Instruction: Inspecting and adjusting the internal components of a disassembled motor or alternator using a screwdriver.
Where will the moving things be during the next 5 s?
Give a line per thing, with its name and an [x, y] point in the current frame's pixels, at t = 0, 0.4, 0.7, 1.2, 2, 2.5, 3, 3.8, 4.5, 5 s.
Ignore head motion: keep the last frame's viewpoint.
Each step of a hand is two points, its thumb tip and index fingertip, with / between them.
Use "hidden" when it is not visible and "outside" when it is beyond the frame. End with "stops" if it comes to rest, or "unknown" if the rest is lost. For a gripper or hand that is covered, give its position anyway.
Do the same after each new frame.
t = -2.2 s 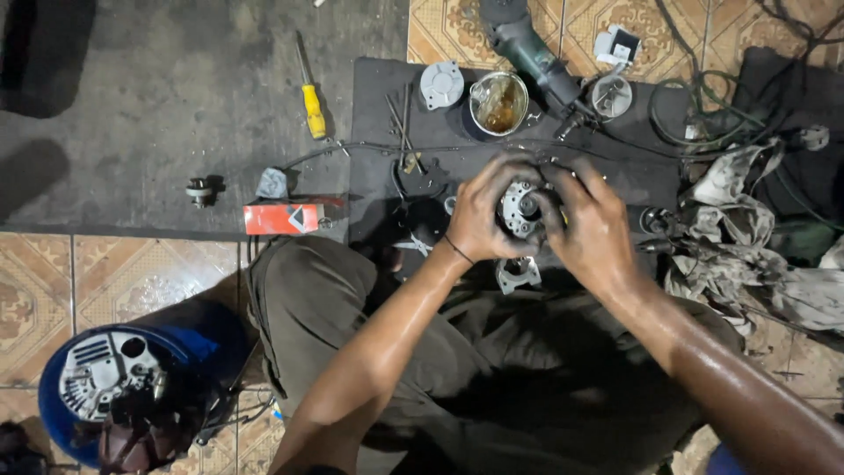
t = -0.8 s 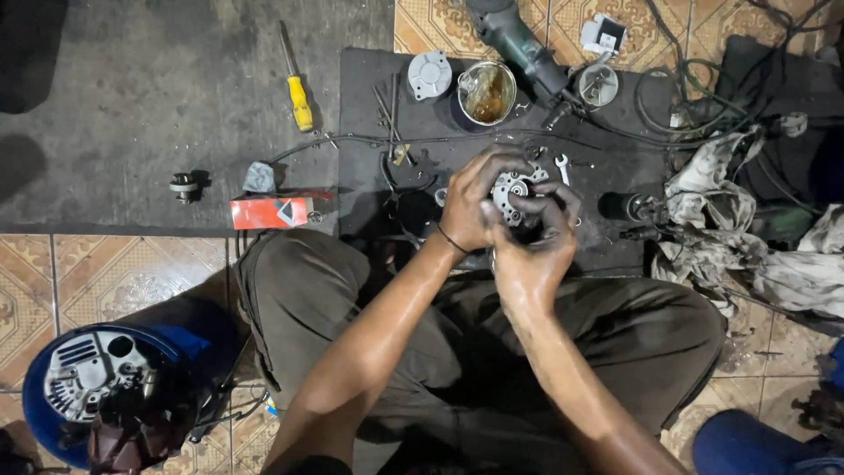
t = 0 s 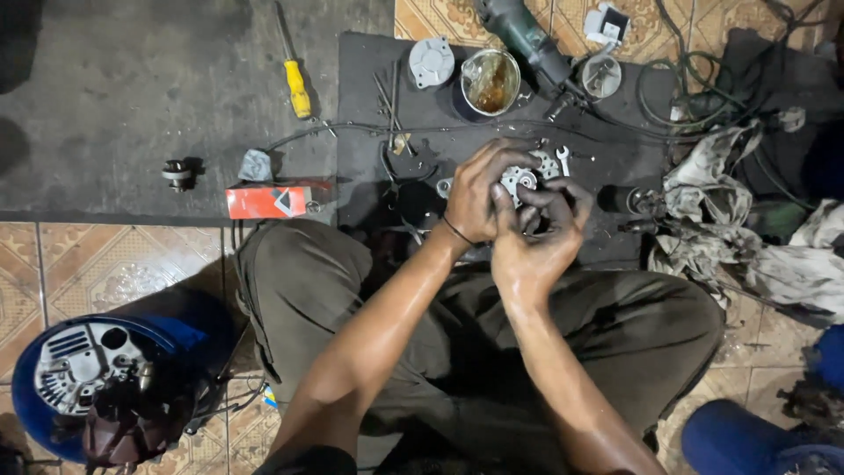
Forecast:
starter motor assembly with perforated silver end plate: [522, 185] [520, 185] [520, 184] [522, 187] [523, 186] [529, 184] [555, 176] [545, 172] [547, 170] [545, 186]
left hand: [503, 192]/[537, 160] [525, 206]/[539, 162] [499, 199]/[540, 160] [508, 203]/[539, 159] [531, 208]/[538, 159] [538, 204]/[542, 156] [555, 199]/[553, 155] [551, 196]/[553, 152] [549, 191]/[554, 151] [551, 200]/[552, 155]
right hand: [493, 190]/[514, 198] [505, 213]/[523, 201] [493, 197]/[516, 192] [495, 199]/[516, 195] [530, 198]/[549, 182] [546, 180]/[551, 164] [563, 184]/[568, 172] [542, 204]/[534, 181] [539, 197]/[533, 178] [551, 196]/[546, 170]

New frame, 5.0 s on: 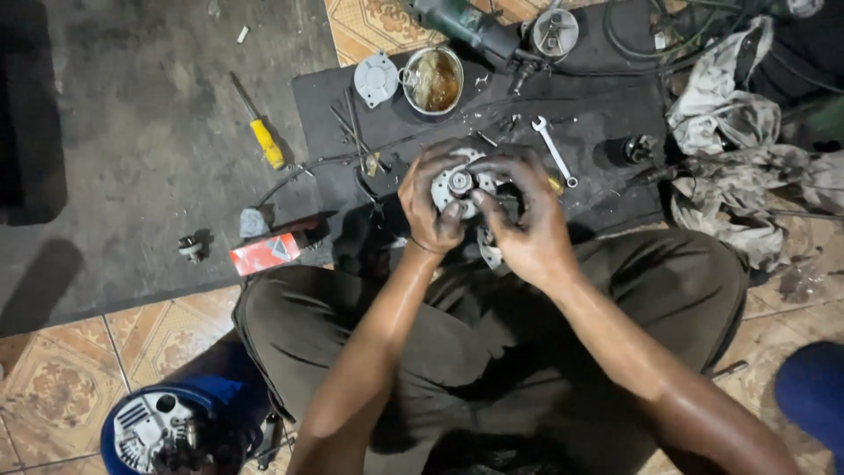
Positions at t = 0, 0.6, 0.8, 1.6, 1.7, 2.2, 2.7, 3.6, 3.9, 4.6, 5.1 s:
starter motor assembly with perforated silver end plate: [463, 189] [466, 183] [467, 183] [465, 192] [465, 184] [453, 182] [442, 175] [449, 186] [446, 180] [430, 177] [430, 178]
left hand: [459, 206]/[465, 157] [463, 209]/[464, 162] [463, 209]/[464, 162] [460, 207]/[463, 164] [460, 207]/[463, 162] [453, 203]/[455, 156] [453, 190]/[443, 146] [467, 198]/[445, 148] [467, 202]/[444, 152] [451, 196]/[439, 151] [452, 196]/[439, 149]
right hand: [480, 195]/[462, 172] [470, 174]/[441, 136] [469, 182]/[433, 142] [465, 188]/[434, 147] [469, 184]/[442, 142] [472, 177]/[457, 147] [467, 175]/[456, 151] [505, 217]/[469, 176] [515, 203]/[494, 165] [629, 90]/[605, 57] [651, 145]/[664, 119]

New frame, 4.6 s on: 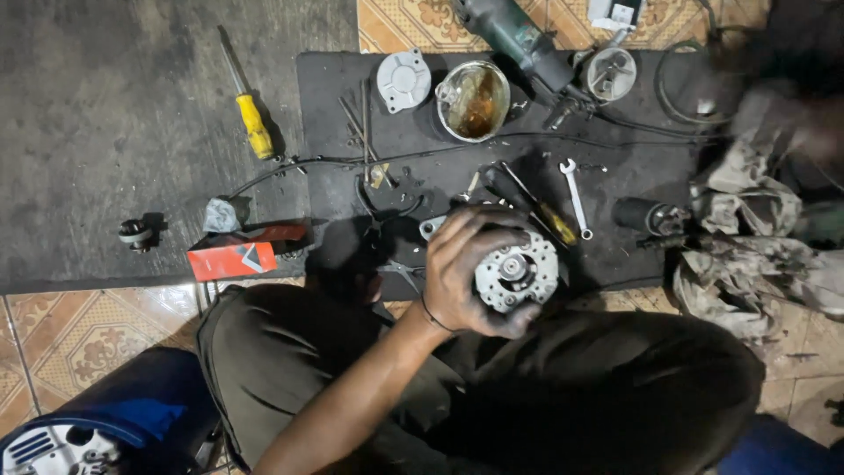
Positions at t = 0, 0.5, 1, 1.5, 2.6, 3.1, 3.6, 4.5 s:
starter motor assembly with perforated silver end plate: [513, 273] [514, 276] [519, 281] [515, 273] [521, 270] [520, 266] [520, 270] [530, 267]
right hand: [722, 187]/[700, 140] [717, 242]/[736, 216] unknown

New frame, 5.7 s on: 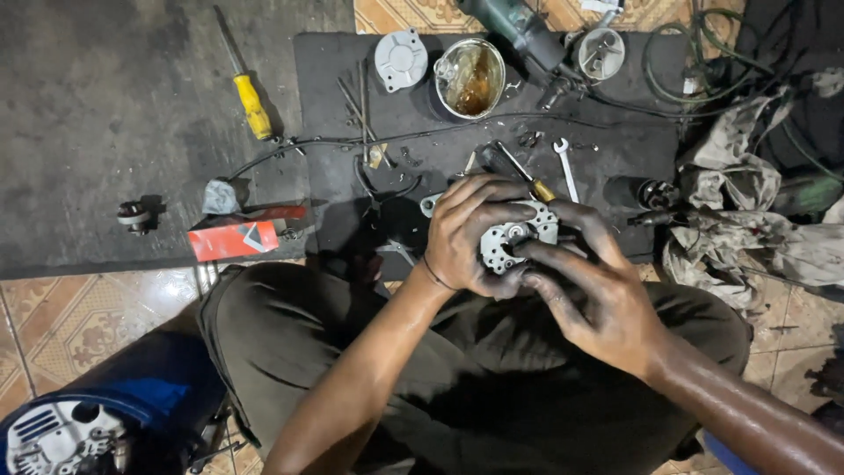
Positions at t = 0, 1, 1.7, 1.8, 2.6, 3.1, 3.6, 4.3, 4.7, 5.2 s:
left hand: [536, 275]/[530, 215] [533, 258]/[531, 206] [530, 260]/[525, 205] [529, 259]/[526, 203] [535, 267]/[534, 206] [534, 249]/[533, 206] [544, 269]/[529, 193] [549, 255]/[536, 192] [537, 237]/[538, 198] [537, 239]/[537, 198]
right hand: [538, 290]/[530, 257] [542, 275]/[524, 248] [541, 243]/[548, 171] [539, 247]/[541, 167] [530, 229]/[539, 202] [518, 228]/[528, 187] [517, 210]/[522, 183] [522, 210]/[532, 184] [531, 226]/[539, 190] [529, 237]/[539, 182]

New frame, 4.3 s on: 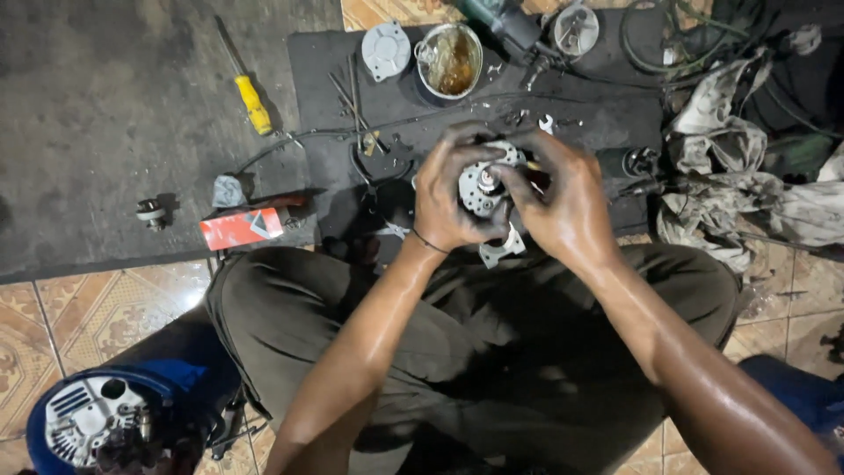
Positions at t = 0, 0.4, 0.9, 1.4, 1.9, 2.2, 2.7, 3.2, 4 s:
left hand: [521, 201]/[505, 145] [510, 187]/[506, 149] [511, 190]/[506, 151] [521, 192]/[498, 144] [521, 190]/[489, 142] [517, 180]/[488, 135] [512, 182]/[497, 150] [492, 185]/[498, 147] [458, 191]/[495, 144]
right hand: [496, 165]/[502, 139] [506, 180]/[512, 148] [504, 190]/[510, 139] [503, 162]/[507, 136] [506, 156]/[492, 134] [499, 151]/[493, 129] [509, 185]/[510, 156] [469, 199]/[480, 179] [450, 188]/[468, 178]

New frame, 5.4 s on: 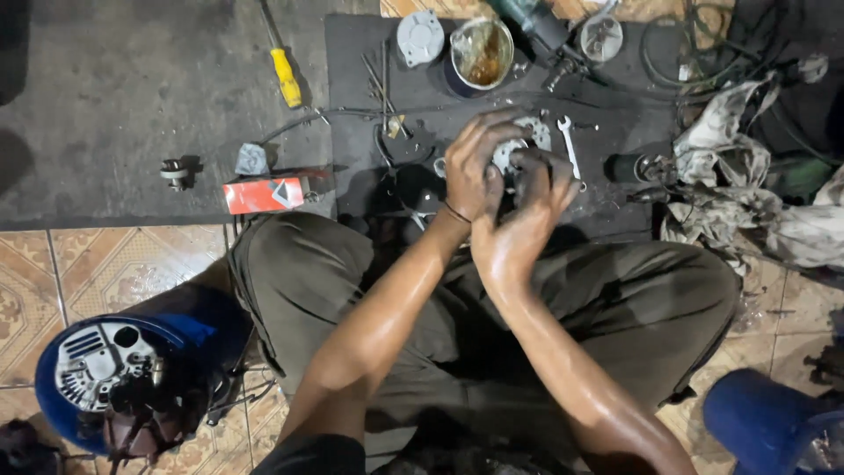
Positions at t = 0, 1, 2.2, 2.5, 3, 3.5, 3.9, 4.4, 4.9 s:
starter motor assembly with perforated silver end plate: [518, 152] [547, 153] stops
screwdriver with grimy yellow handle: hidden [531, 158] [593, 180] [591, 177] [593, 174] [588, 162] [586, 165] [593, 174] [574, 181]
left hand: [491, 175]/[531, 128] [563, 176]/[545, 138] [558, 174]/[544, 141] [559, 171]/[545, 139] [560, 171]/[542, 139] [566, 166]/[540, 138] [565, 172]/[544, 139] stops
right hand: [487, 165]/[505, 160] [540, 174]/[546, 172] [605, 196]/[608, 175] [603, 193]/[608, 172] [618, 198]/[610, 160] [626, 174]/[591, 147] [608, 172]/[598, 158] [615, 186]/[601, 167] [599, 197]/[585, 172]

